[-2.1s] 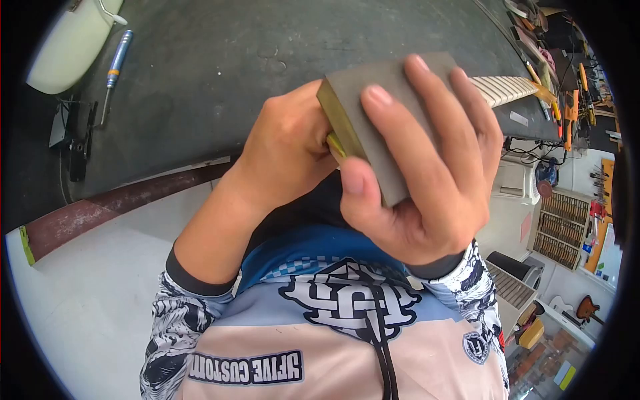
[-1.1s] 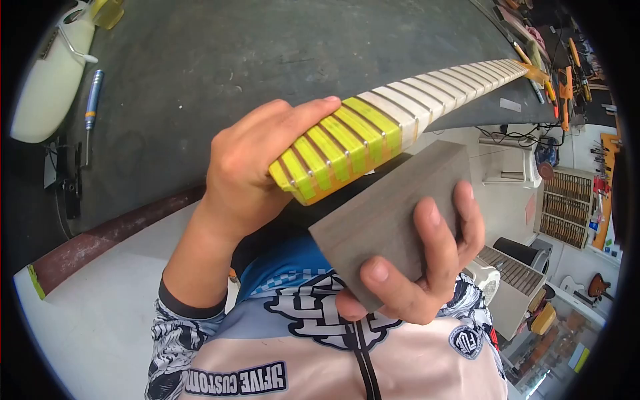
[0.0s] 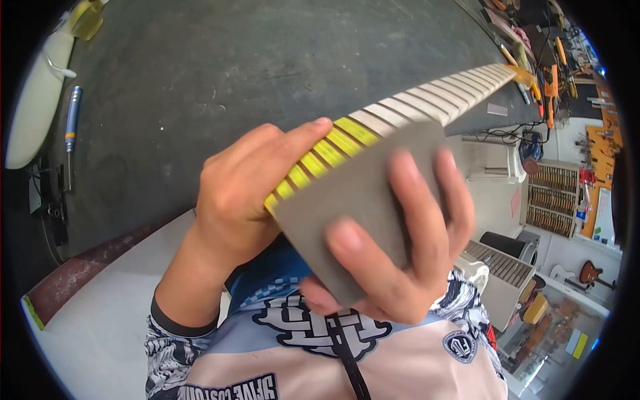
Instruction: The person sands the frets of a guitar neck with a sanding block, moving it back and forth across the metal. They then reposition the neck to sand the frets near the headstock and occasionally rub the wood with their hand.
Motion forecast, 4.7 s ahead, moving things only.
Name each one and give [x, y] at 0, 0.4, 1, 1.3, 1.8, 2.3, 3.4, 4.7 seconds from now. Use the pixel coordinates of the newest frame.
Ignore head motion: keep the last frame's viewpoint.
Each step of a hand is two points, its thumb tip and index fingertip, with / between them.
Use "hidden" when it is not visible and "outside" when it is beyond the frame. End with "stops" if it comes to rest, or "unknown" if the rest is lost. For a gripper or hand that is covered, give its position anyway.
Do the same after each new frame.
guitar neck with yellow and white tape: [385, 117] [390, 130] [441, 102] [387, 128] [387, 128] [379, 123] stops
gray sanding block: [362, 205] [403, 236] [351, 172] [381, 230] [382, 214] [371, 202] [371, 213] [387, 214]
left hand: [309, 180]/[327, 126] [312, 177]/[326, 118] [316, 183]/[331, 128] [312, 172]/[326, 112] [312, 170]/[326, 111] [309, 173]/[321, 114] [309, 172]/[325, 111] [312, 168]/[321, 108]
right hand: [297, 284]/[336, 198] [337, 311]/[355, 280] [276, 267]/[322, 167] [328, 304]/[344, 263] [321, 290]/[343, 253] [305, 292]/[343, 230] [304, 301]/[318, 255] [348, 293]/[351, 264]

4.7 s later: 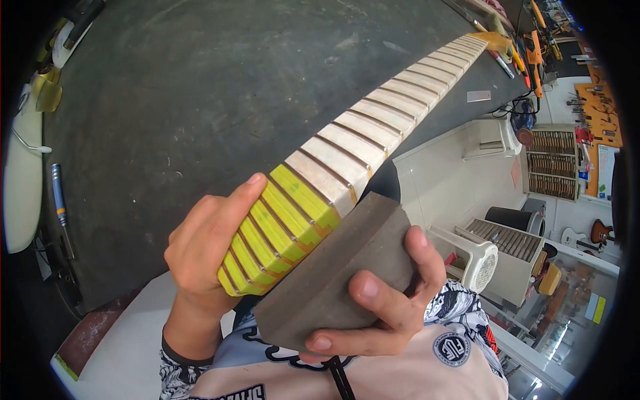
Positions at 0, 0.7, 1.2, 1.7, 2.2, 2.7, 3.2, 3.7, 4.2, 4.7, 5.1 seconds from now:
guitar neck with yellow and white tape: [330, 165] [381, 114] [386, 107] [310, 146] [305, 152] [363, 111] [291, 160] [304, 165] [364, 107] [282, 144] [291, 157]
gray sanding block: [338, 270] [262, 241] [235, 228] [277, 265] [269, 280] [208, 238] [251, 289] [313, 322] [209, 259] [230, 279] [260, 291]
left hand: [268, 223]/[256, 171] [267, 227]/[262, 180] [268, 236]/[257, 208] [262, 227]/[250, 176] [263, 229]/[248, 181] [258, 232]/[245, 191] [255, 220]/[242, 175] [261, 222]/[245, 170] [257, 230]/[247, 205] [252, 224]/[238, 180] [256, 223]/[240, 178]
right hand: [308, 343]/[297, 329] [236, 340]/[227, 254] [212, 313]/[210, 221] [258, 347]/[247, 283] [250, 350]/[238, 283] [211, 298]/[192, 237] [243, 341]/[228, 287] [309, 389]/[297, 357] [217, 320]/[208, 244] [233, 345]/[222, 275] [268, 359]/[248, 305]

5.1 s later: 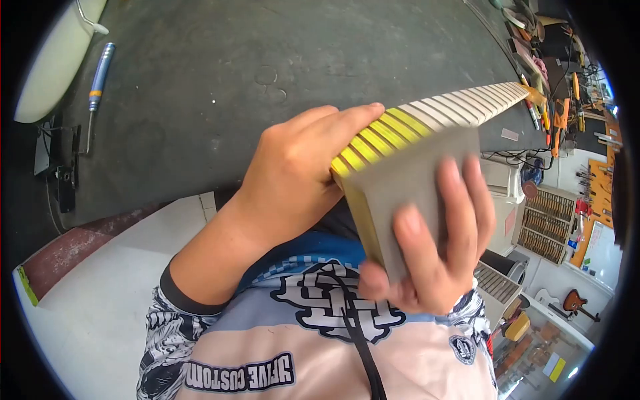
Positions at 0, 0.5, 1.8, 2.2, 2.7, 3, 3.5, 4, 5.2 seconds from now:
guitar neck with yellow and white tape: [425, 114] [429, 124] [429, 123] [429, 123] [429, 124] [429, 122] [431, 121] [481, 103] [428, 114]
gray sanding block: [412, 195] [429, 215] [445, 223] [437, 219] [424, 214] [426, 213] [417, 201] [416, 153] [420, 184]
right hand: [369, 285]/[406, 203] [384, 298]/[422, 226] [422, 311]/[460, 229] [390, 301]/[419, 235] [380, 310]/[400, 245] [372, 309]/[405, 251] [356, 288]/[394, 227] [361, 257]/[402, 141] [357, 252]/[395, 162]

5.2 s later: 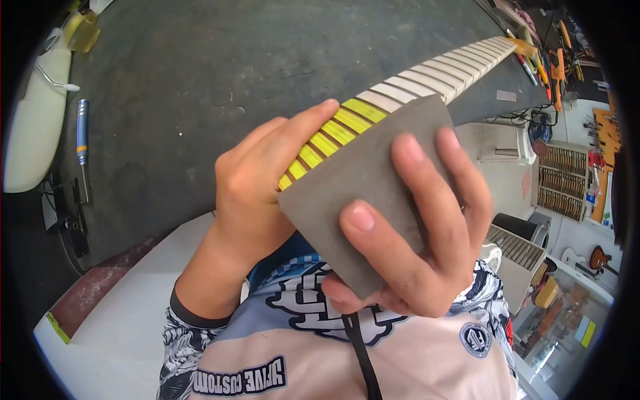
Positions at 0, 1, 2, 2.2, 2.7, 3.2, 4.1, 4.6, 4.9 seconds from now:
guitar neck with yellow and white tape: [390, 97] [387, 89] [393, 110] [392, 109] [433, 76] [443, 76] [393, 107] stops
gray sanding block: [370, 190] [365, 177] [401, 228] [422, 237] [360, 179] [340, 138] [397, 215] [410, 213] [399, 206]
left hand: [325, 161]/[324, 104] [324, 167]/[332, 114] [324, 157]/[332, 97] [323, 161]/[335, 104] [328, 170]/[332, 124] [333, 170]/[329, 125] [322, 155]/[336, 95] [321, 155]/[333, 96] [327, 158]/[331, 102]
right hand: [308, 272]/[333, 171] [323, 294]/[349, 173] [361, 332]/[381, 251] [375, 335]/[395, 289] [302, 285]/[325, 169] [300, 216]/[314, 126] [356, 325]/[384, 236] [371, 319]/[385, 254] [358, 327]/[389, 242]

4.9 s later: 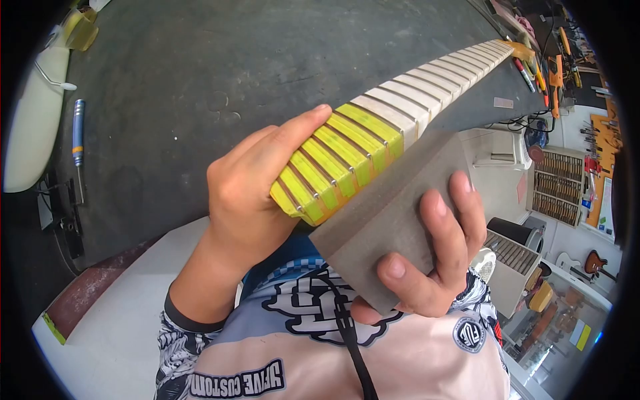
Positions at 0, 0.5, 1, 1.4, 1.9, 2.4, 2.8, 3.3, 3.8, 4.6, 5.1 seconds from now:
guitar neck with yellow and white tape: [388, 115] [379, 97] [388, 116] [388, 116] [440, 79] [383, 109] [383, 112] [379, 110] [376, 89] [378, 105] [382, 97]
gray sanding block: [392, 218] [368, 191] [432, 242] [405, 227] [338, 146] [391, 226] [418, 233] [383, 217] [346, 181] [386, 214] [368, 198]
right hand: [350, 335]/[381, 254] [308, 295]/[341, 194] [374, 333]/[411, 295] [355, 318]/[380, 284] [291, 259]/[318, 147] [358, 345]/[383, 262] [370, 334]/[390, 282] [342, 315]/[361, 244] [306, 271]/[328, 174] [345, 312]/[372, 240] [323, 290]/[348, 205]

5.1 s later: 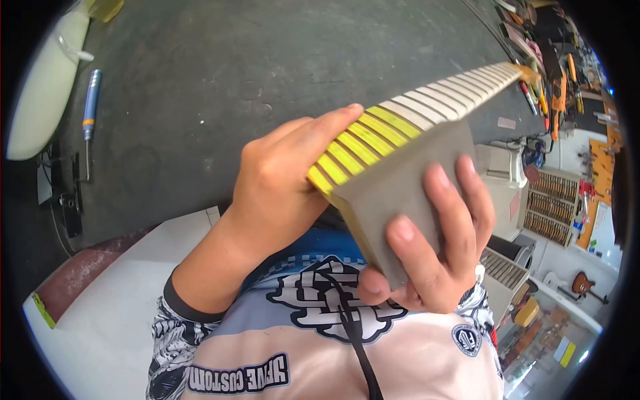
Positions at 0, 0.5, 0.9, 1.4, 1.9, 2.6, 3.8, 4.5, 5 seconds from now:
guitar neck with yellow and white tape: [412, 110] [412, 120] [412, 124] [410, 121] [436, 107] [389, 99] [373, 114] [370, 116] [378, 113]
gray sanding block: [405, 195] [435, 235] [436, 223] [407, 199] [415, 150] [481, 107] [425, 80] [426, 89] [444, 100]
left hand: [343, 163]/[362, 110] [345, 158]/[367, 102] [347, 163]/[368, 103] [348, 158]/[366, 102] [354, 162]/[360, 109] [318, 151]/[324, 93] [329, 147]/[346, 103] stops
right hand: [357, 276]/[390, 199] [388, 315]/[409, 275] [390, 303]/[418, 262] [370, 287]/[389, 243] [372, 216]/[408, 155] [453, 135]/[481, 99] [414, 105]/[427, 68] [409, 106]/[419, 71] [426, 130]/[439, 88]

